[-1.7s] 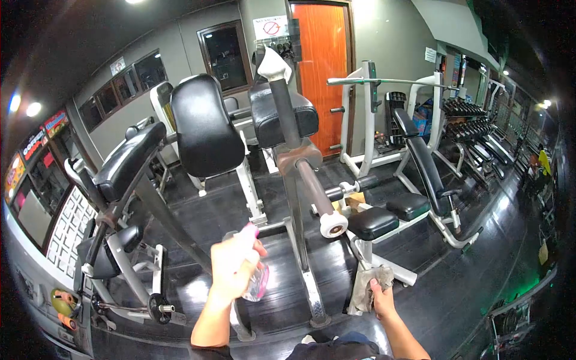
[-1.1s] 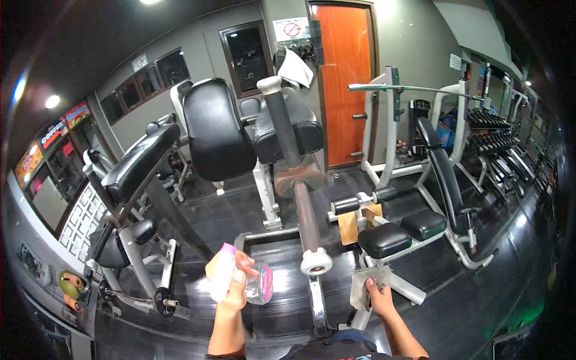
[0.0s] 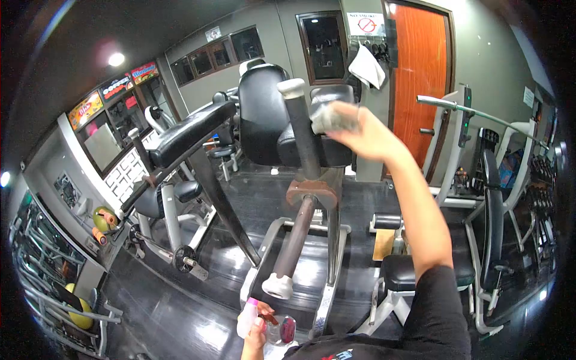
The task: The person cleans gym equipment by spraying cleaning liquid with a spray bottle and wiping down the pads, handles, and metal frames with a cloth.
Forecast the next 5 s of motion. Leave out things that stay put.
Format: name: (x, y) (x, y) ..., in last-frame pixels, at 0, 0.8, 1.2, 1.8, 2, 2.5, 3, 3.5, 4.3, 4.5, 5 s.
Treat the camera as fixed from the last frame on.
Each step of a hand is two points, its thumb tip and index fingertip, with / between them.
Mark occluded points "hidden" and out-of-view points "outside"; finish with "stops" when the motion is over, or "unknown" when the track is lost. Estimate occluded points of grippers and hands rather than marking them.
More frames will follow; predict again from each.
clear spray bottle with pink nozzle: (268, 325) (258, 322) (232, 325) (222, 323) (215, 327) (222, 309) (243, 319) (263, 332) (271, 337) (269, 334) (239, 329)
grey cleaning cloth: (333, 120) (280, 123) (301, 108) (275, 186) (289, 195) (357, 287) (381, 289) (298, 244) (327, 269) (348, 233) (332, 265)
left hand: (259, 320)/(265, 310) (257, 315)/(266, 307) (228, 314)/(238, 311) (218, 313)/(228, 311) (211, 320)/(223, 316) (218, 307)/(232, 302) (232, 322)/(246, 310) (257, 331)/(264, 322) (270, 335)/(270, 326) (269, 331)/(272, 324) (239, 326)/(244, 320)
right hand: (330, 135)/(323, 115) (307, 135)/(283, 116) (315, 117)/(287, 97) (289, 189)/(285, 179) (287, 213)/(291, 194) (357, 286)/(367, 273) (380, 287)/(388, 273) (296, 250)/(292, 218) (324, 275)/(317, 262) (334, 235)/(342, 217) (321, 263)/(322, 250)

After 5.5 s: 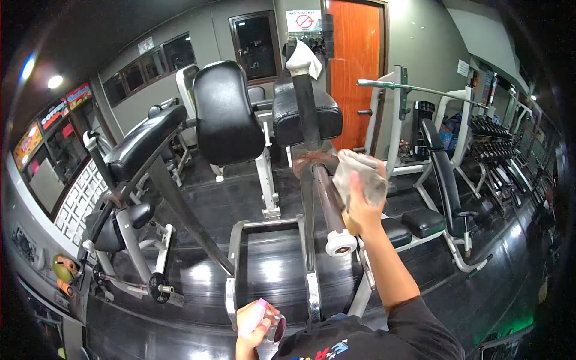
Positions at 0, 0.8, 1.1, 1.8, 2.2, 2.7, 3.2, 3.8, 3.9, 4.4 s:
clear spray bottle with pink nozzle: (265, 323) (245, 318) (240, 320) (235, 317) (246, 306) (248, 295) (260, 300) (292, 314) (298, 315) (341, 326)
grey cleaning cloth: (360, 177) (269, 220) (282, 222) (387, 168) (318, 159) (351, 176) (320, 242) (345, 227) (328, 233) (368, 284)
left hand: (269, 321)/(270, 313) (245, 314)/(246, 309) (239, 315)/(242, 308) (238, 313)/(239, 307) (253, 303)/(252, 298) (258, 295)/(258, 290) (272, 299)/(273, 295) (300, 307)/(298, 304) (307, 308)/(303, 306) (347, 316)/(340, 315)
right hand: (348, 178)/(356, 161) (268, 225)/(269, 211) (285, 209)/(283, 202) (374, 165)/(375, 153) (327, 164)/(310, 157) (353, 183)/(337, 167) (333, 222)/(300, 221) (344, 225)/(336, 209) (323, 229)/(314, 217) (369, 282)/(356, 278)

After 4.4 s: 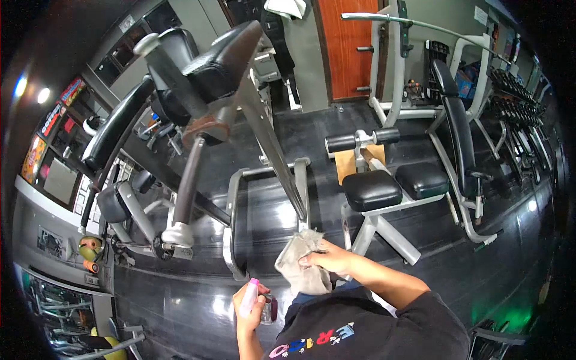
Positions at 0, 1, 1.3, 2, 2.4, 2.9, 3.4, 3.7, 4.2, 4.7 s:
clear spray bottle with pink nozzle: (259, 303) (284, 308) (238, 310) (267, 326) (285, 308) (349, 297) (347, 294) (335, 283) (327, 260) (336, 237)
grey cleaning cloth: (301, 263) (309, 285) (266, 292) (299, 325) (350, 296) (414, 259) (394, 264) (392, 259) (375, 256) (382, 241)
left hand: (264, 296)/(264, 291) (293, 303)/(293, 295) (248, 315)/(249, 306) (273, 335)/(278, 325) (295, 309)/(298, 300) (356, 291)/(355, 291) (353, 282)/(350, 283) (341, 272)/(339, 273) (336, 257)/(332, 248) (344, 235)/(342, 235)
right hand: (299, 261)/(290, 252) (305, 284)/(301, 277) (269, 296)/(266, 283) (291, 325)/(291, 314) (350, 295)/(349, 282) (415, 252)/(411, 243) (395, 256)/(388, 248) (391, 252)/(387, 248) (375, 252)/(375, 249) (380, 239)/(383, 235)

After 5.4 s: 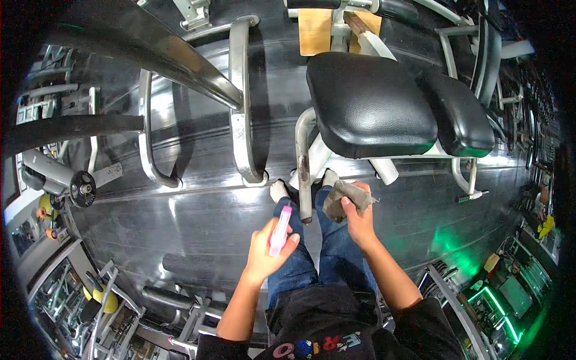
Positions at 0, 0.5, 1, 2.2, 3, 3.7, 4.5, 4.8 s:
clear spray bottle with pink nozzle: (281, 234) (296, 256) (296, 256) (290, 264) (286, 261) (272, 258) (280, 258) (282, 259)
grey cleaning cloth: (345, 200) (340, 186) (322, 181) (296, 189) (287, 159) (325, 175) (298, 167) (306, 226)
left hand: (296, 236)/(288, 231) (309, 257)/(302, 251) (309, 257)/(302, 247) (305, 264)/(297, 254) (300, 262)/(292, 251) (287, 258)/(279, 248) (294, 259)/(286, 248) (297, 261)/(290, 251)
right hand: (344, 198)/(349, 187) (344, 186)/(350, 173) (318, 186)/(322, 173) (301, 202)/(284, 188) (296, 161)/(283, 139) (317, 177)/(319, 163) (319, 156)/(305, 155) (313, 209)/(296, 207)

